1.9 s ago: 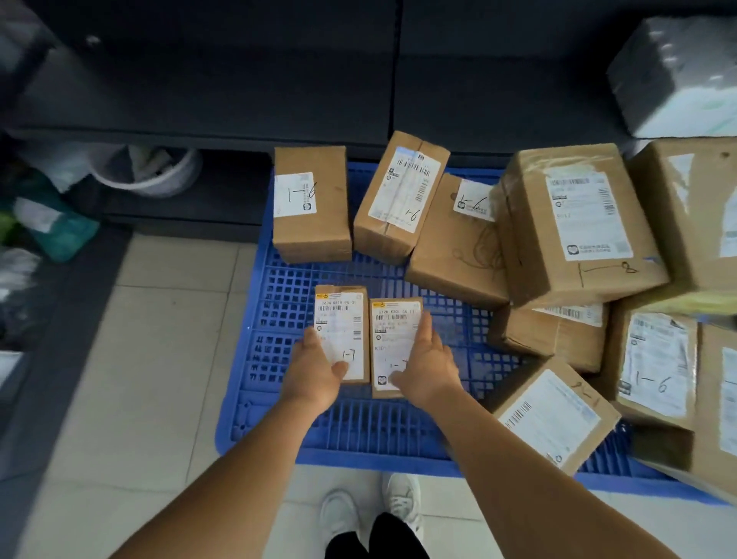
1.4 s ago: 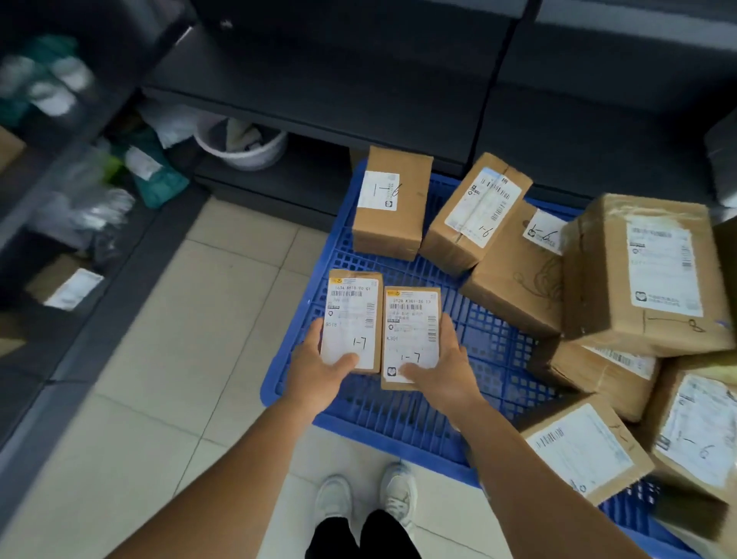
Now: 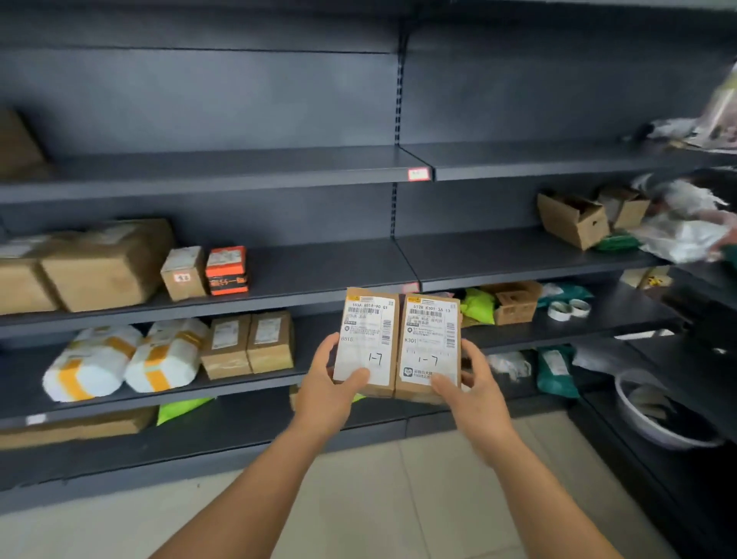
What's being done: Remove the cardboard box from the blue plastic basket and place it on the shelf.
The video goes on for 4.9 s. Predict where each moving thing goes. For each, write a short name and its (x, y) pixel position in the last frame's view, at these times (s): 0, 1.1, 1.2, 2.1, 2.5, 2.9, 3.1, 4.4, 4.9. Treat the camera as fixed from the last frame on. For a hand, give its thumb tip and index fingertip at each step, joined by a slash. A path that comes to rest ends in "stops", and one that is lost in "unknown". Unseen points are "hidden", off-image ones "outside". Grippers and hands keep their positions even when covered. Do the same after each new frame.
small cardboard box marked 1-7: (368, 341) (291, 274) (288, 273) (261, 269) stops
small cardboard box marked 1-7: (428, 347) (329, 272) (325, 272) (307, 263) stops
left hand: (364, 367)/(342, 330) (290, 268)/(272, 255) (286, 267)/(269, 254) (267, 276)/(270, 253) (292, 275)/(287, 249) (334, 288)/(327, 258) (358, 302)/(354, 269) outside outside
right hand: (434, 374)/(458, 336) (331, 265)/(343, 252) (327, 264)/(338, 252) (293, 269)/(296, 250) (308, 277)/(312, 249) (348, 291)/(357, 259) (371, 306)/(385, 271) outside outside

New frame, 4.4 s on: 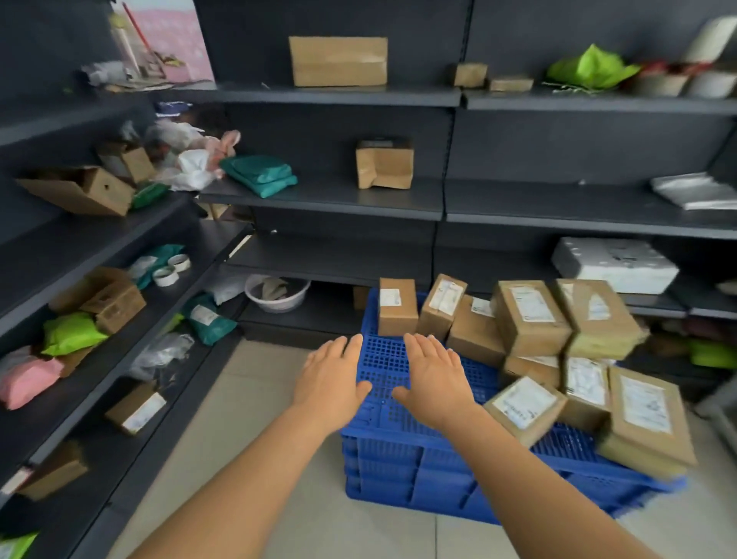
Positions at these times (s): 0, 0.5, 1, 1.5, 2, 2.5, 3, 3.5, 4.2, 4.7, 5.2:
cardboard box with small square 1-6 label: (397, 307) (397, 307) (397, 307) (400, 303) (393, 307) (383, 293) (315, 269) (127, 312) hidden hidden hidden
narrow taped cardboard box marked 1-6: (442, 307) (442, 307) (442, 307) (445, 301) (430, 299) (422, 279) (358, 248) (208, 266) outside hidden hidden
left hand: (370, 371)/(358, 322) (422, 334)/(407, 299) (401, 299)/(389, 275) (394, 307)/(380, 293) (391, 309)/(381, 303) (381, 295)/(364, 289) (315, 284)/(297, 271) (125, 345)/(80, 326) unknown
right hand: (391, 380)/(408, 323) (450, 340)/(463, 300) (429, 300)/(449, 277) (423, 305)/(454, 294) (425, 310)/(436, 294) (426, 282)/(431, 265) (381, 250)/(372, 229) (234, 276)/(222, 240) outside unknown

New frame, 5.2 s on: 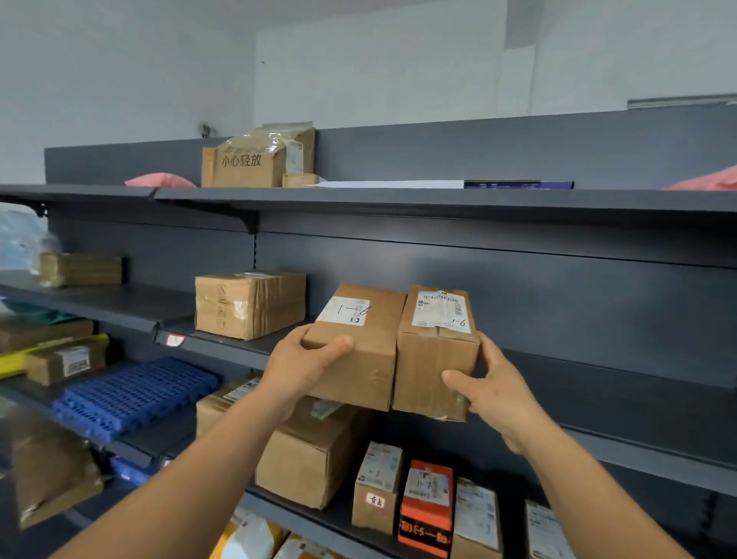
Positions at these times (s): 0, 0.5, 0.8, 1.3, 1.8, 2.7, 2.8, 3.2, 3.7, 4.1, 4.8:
cardboard box with small square 1-6 label: (356, 345) (316, 320) (312, 314) (302, 311) hidden hidden hidden hidden hidden hidden hidden
narrow taped cardboard box marked 1-6: (435, 352) (389, 334) (382, 329) (377, 323) (377, 323) hidden hidden hidden hidden hidden hidden
left hand: (351, 333)/(324, 321) (321, 313)/(312, 295) (315, 312)/(323, 297) (393, 351)/(397, 304) outside/(582, 483) unknown
right hand: (442, 370)/(461, 326) (383, 336)/(403, 290) (372, 330)/(386, 290) (396, 372)/(429, 323) outside/(673, 556) unknown

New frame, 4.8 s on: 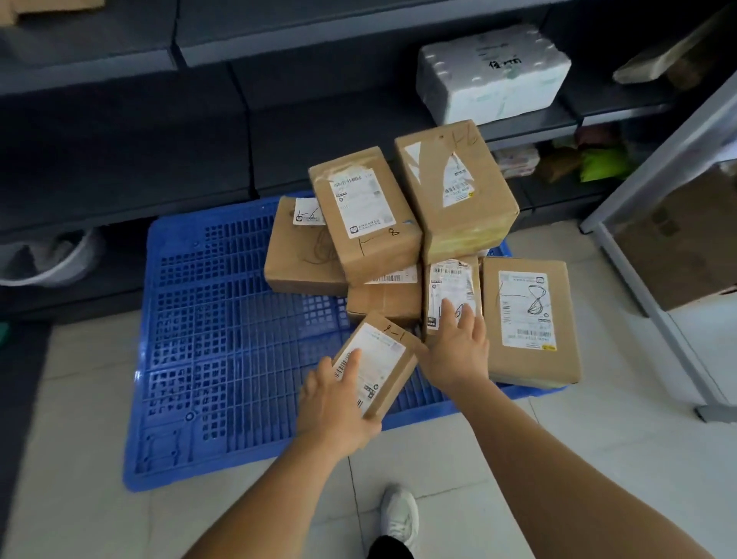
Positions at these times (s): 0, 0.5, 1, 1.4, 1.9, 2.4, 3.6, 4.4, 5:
oblong cardboard box with blue-cornered label: (373, 364) (331, 366) (326, 370) (326, 373) (310, 378) (242, 417) (142, 470) outside hidden
small cardboard box with wrinkled 1-6 label: (451, 295) (452, 293) (419, 344) (417, 344) (400, 377) (337, 377) (224, 435) (19, 515) hidden
left hand: (386, 409)/(353, 342) (352, 389)/(307, 338) (352, 413)/(305, 351) (351, 444)/(301, 367) (326, 452)/(276, 384) (178, 458)/(182, 391) (187, 499)/(120, 504) outside unknown
right hand: (417, 333)/(450, 295) (420, 322)/(453, 288) (388, 383)/(419, 339) (381, 385)/(421, 355) (370, 421)/(406, 389) (318, 423)/(346, 375) (222, 491)/(232, 419) outside/(23, 500) unknown

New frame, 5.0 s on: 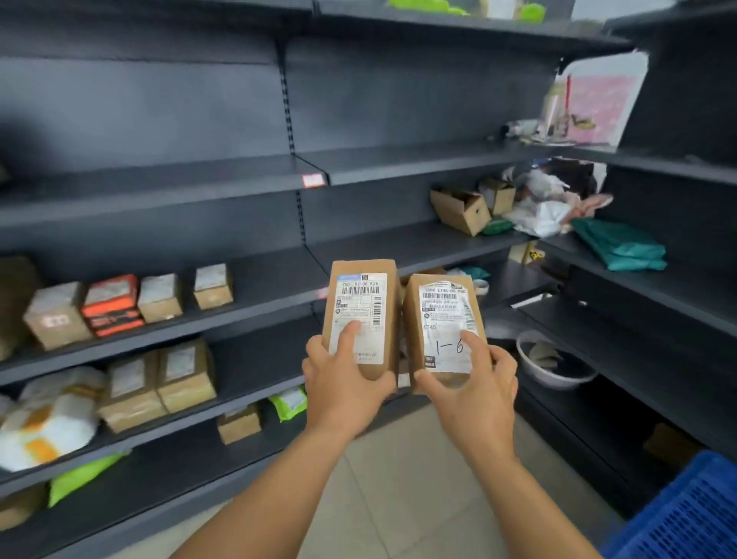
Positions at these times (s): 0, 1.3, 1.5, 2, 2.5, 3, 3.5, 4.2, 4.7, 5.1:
oblong cardboard box with blue-cornered label: (362, 317) (24, 136) (30, 160) (29, 164) (13, 158) stops
small cardboard box with wrinkled 1-6 label: (444, 327) (101, 125) (106, 146) (98, 154) stops
left hand: (390, 368)/(354, 316) (34, 118)/outside (31, 124)/outside (36, 123)/outside (150, 174)/(145, 135) (311, 250)/(317, 211) (503, 379)/(512, 328) outside outside outside
right hand: (422, 370)/(462, 329) (49, 108)/(91, 86) (41, 115)/(89, 109) (44, 125)/(86, 102) (166, 177)/(196, 148) (323, 258)/(359, 232) (521, 392)/(577, 370) outside outside outside

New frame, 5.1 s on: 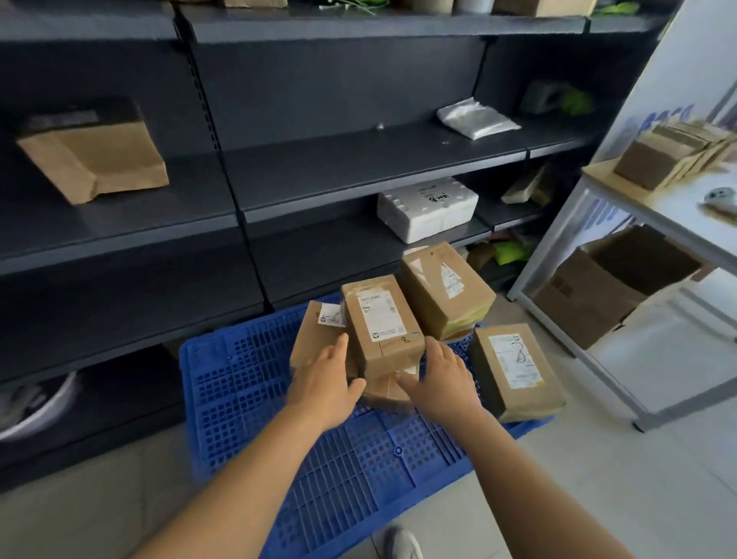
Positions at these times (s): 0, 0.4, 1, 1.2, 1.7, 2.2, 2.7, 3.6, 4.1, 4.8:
medium cardboard box marked 1-8: (381, 324) (382, 319) (377, 326) (378, 326) (375, 325) (322, 315) (49, 506) hidden hidden hidden
cardboard box with torn label and yellow tape: (446, 288) (446, 288) (446, 288) (440, 284) (431, 290) (386, 281) (212, 343) hidden hidden hidden
left hand: (364, 373)/(343, 325) (383, 343)/(352, 319) (378, 344)/(350, 331) (379, 342)/(359, 330) (378, 341)/(361, 326) (319, 339)/(296, 319) outside unknown
right hand: (393, 369)/(423, 332) (411, 341)/(430, 318) (432, 294)/(463, 260) (442, 289)/(474, 265) (451, 296)/(453, 292) (419, 296)/(412, 289) (271, 359)/(256, 347) unknown

